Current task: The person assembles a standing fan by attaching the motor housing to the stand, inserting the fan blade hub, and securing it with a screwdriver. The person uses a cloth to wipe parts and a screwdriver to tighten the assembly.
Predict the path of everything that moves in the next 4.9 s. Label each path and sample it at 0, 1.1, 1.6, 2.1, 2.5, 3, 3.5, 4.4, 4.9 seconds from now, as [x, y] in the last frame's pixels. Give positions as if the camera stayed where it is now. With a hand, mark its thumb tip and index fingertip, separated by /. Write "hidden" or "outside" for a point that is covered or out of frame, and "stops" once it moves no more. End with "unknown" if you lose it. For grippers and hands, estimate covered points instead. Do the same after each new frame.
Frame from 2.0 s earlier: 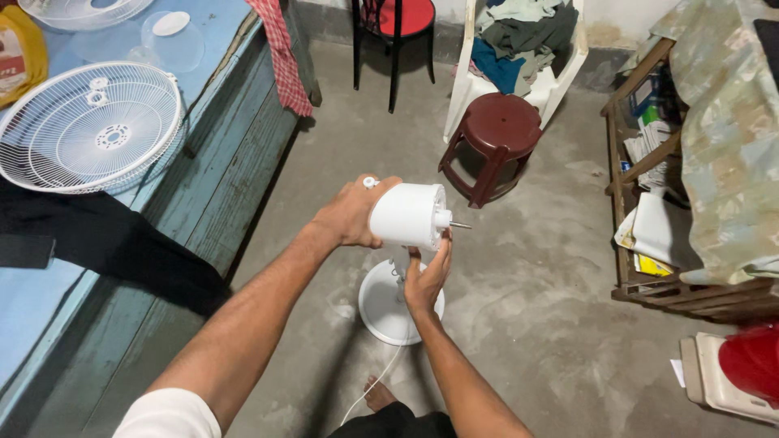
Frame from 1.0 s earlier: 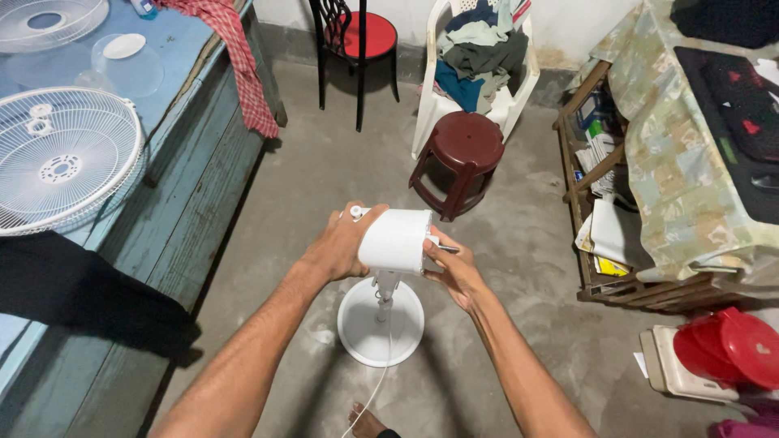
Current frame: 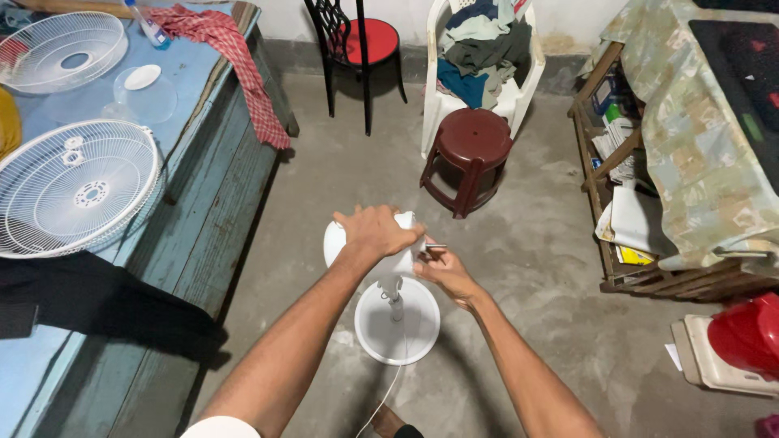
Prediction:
white standing fan motor housing: [380, 243] [373, 243] [373, 251] [388, 251] [411, 260] [432, 270] [418, 267] [403, 308] [397, 310]
left hand: [422, 228]/[401, 213] [407, 227]/[399, 218] [408, 234]/[399, 223] [426, 244]/[412, 232] [447, 281]/[412, 244] [468, 310]/[412, 302] [455, 292]/[417, 359] [420, 327]/[412, 378] [403, 328]/[438, 360]
right hand: [418, 268]/[419, 236] [415, 249]/[407, 245] [432, 224]/[409, 224] [418, 232]/[401, 233] [420, 242]/[401, 244] [468, 289]/[424, 245] [408, 226]/[358, 214] [432, 277]/[422, 345] [413, 294]/[422, 366]

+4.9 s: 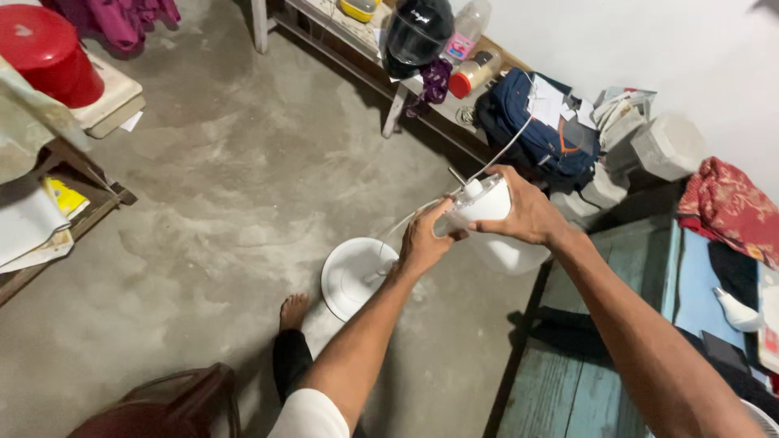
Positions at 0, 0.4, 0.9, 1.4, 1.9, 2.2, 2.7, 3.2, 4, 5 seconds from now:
white standing fan motor housing: [493, 224] [494, 211] [488, 208] [491, 210] [491, 217] [490, 217] [490, 216] [482, 213] [480, 196] [468, 220]
left hand: [466, 233]/[450, 198] [460, 225]/[450, 196] [441, 201]/[447, 185] [446, 212]/[443, 187] [433, 222]/[445, 191] [470, 245]/[449, 197] [464, 247]/[450, 188] [473, 217]/[465, 189] [459, 218]/[464, 185] [439, 212]/[435, 224]
right hand: [477, 229]/[491, 175] [470, 213]/[489, 168] [467, 204]/[489, 144] [469, 208]/[486, 140] [465, 210]/[488, 168] [466, 216]/[490, 174] [471, 224]/[493, 176] [457, 237]/[498, 153] [458, 228]/[481, 188] [456, 237]/[475, 189]

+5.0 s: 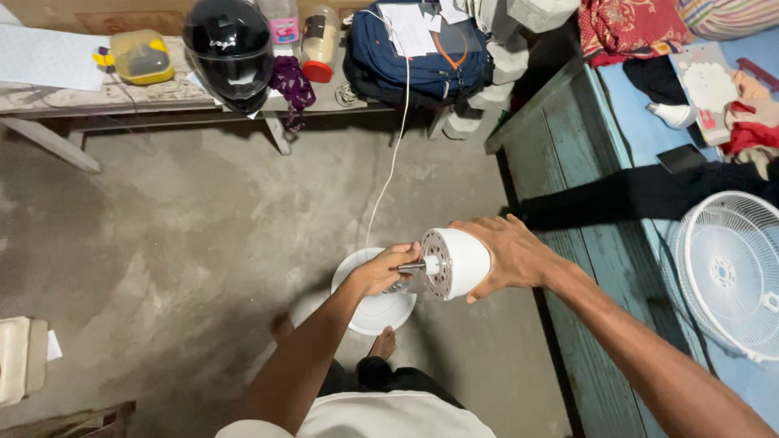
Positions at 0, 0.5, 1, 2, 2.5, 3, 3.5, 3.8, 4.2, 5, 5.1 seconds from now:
white standing fan motor housing: [464, 262] [464, 284] [482, 276] [514, 290] [496, 288] [499, 273] [503, 285] [505, 281] [497, 274] [487, 290] [487, 292]
left hand: [417, 244]/[422, 255] [431, 263]/[446, 263] [433, 280]/[448, 258] [449, 285]/[488, 268] [449, 263]/[489, 249] [428, 263]/[507, 247] [438, 279]/[511, 265] [441, 280]/[511, 265] [436, 266]/[504, 258] [443, 280]/[516, 271] [439, 280]/[516, 287]
right hand: [475, 305]/[450, 230] [453, 316]/[444, 236] [462, 312]/[485, 294] [493, 326]/[516, 316] [449, 318]/[523, 316] [442, 304]/[529, 307] [443, 298]/[527, 320] [445, 298]/[525, 308] [445, 303]/[516, 304] [436, 316]/[515, 322] [445, 318]/[510, 315]

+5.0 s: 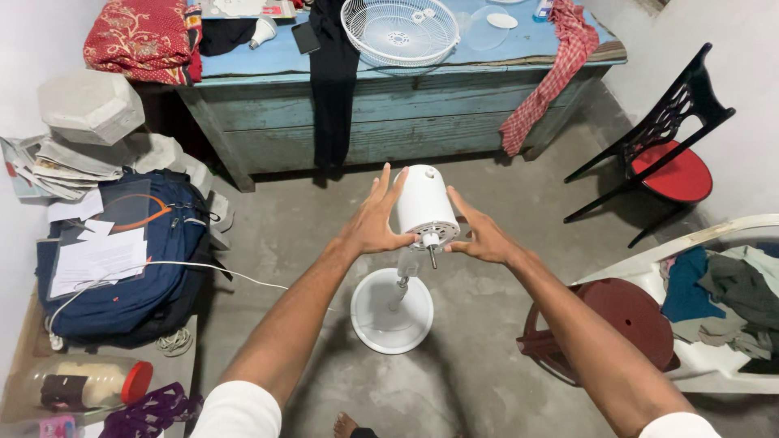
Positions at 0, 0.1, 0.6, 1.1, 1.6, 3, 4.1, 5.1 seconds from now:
white standing fan motor housing: [425, 204] [426, 205] [424, 201] [430, 207] [432, 206] [434, 208] [476, 179] hidden
left hand: [414, 242]/[411, 178] [413, 247]/[424, 180] [406, 257]/[402, 177] [407, 258]/[406, 182] [411, 259]/[406, 182] [420, 244]/[417, 188] [644, 75]/[633, 77] [522, 13]/[522, 27]
right hand: [445, 250]/[451, 185] [447, 243]/[444, 189] [440, 251]/[460, 185] [441, 253]/[450, 195] [438, 255]/[456, 196] [450, 223]/[463, 199] [626, 104]/[613, 88] [567, 32]/[564, 28]

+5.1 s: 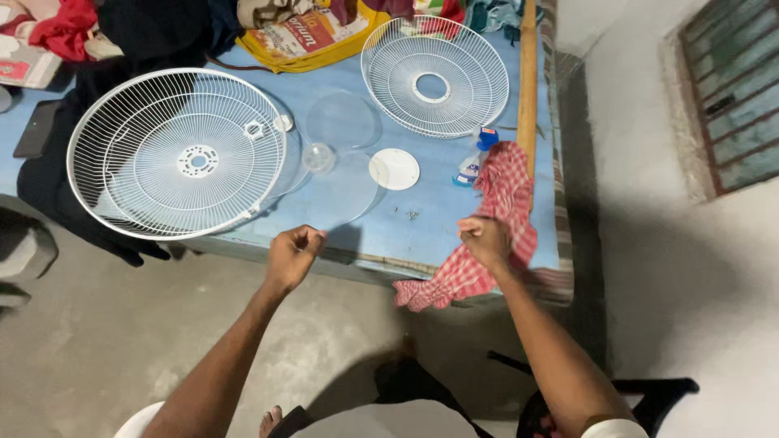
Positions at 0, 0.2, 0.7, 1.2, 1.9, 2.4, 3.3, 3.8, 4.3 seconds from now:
left hand: [323, 237]/[322, 254] [348, 238]/[352, 246] [336, 249]/[342, 250] [320, 270]/[327, 267] [311, 292]/[318, 290] [354, 250]/[359, 249] [325, 298]/[328, 295] [318, 315]/[321, 310] [341, 275]/[342, 267]
right hand: [462, 234]/[462, 224] [445, 245]/[440, 234] [452, 204]/[448, 208] [449, 191]/[443, 191] [472, 206]/[471, 200] [471, 167]/[468, 160] [398, 235]/[394, 230] [410, 204]/[403, 200] [393, 226]/[388, 218]

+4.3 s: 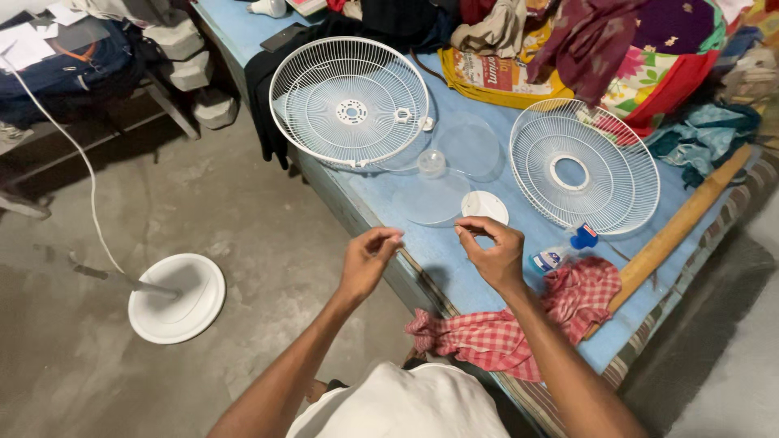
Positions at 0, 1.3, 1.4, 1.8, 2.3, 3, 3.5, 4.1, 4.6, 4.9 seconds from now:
green-handled screwdriver: hidden hidden hidden hidden hidden hidden hidden hidden [566, 248] [408, 213]
left hand: [396, 238]/[401, 235] [465, 240]/[467, 245] [466, 242]/[469, 244] [442, 230]/[448, 229] [333, 225]/[340, 226] [203, 239]/[212, 240] [346, 207]/[347, 225] [417, 240]/[416, 257] [404, 218]/[404, 229] [342, 219]/[349, 218]
right hand: [461, 231]/[463, 222] [553, 258]/[545, 257] [562, 260]/[553, 259] [573, 240]/[564, 235] [440, 184]/[432, 180] [346, 189]/[340, 183] [514, 274]/[516, 265] [546, 287]/[544, 280] [592, 231]/[577, 222] [426, 176]/[382, 196]

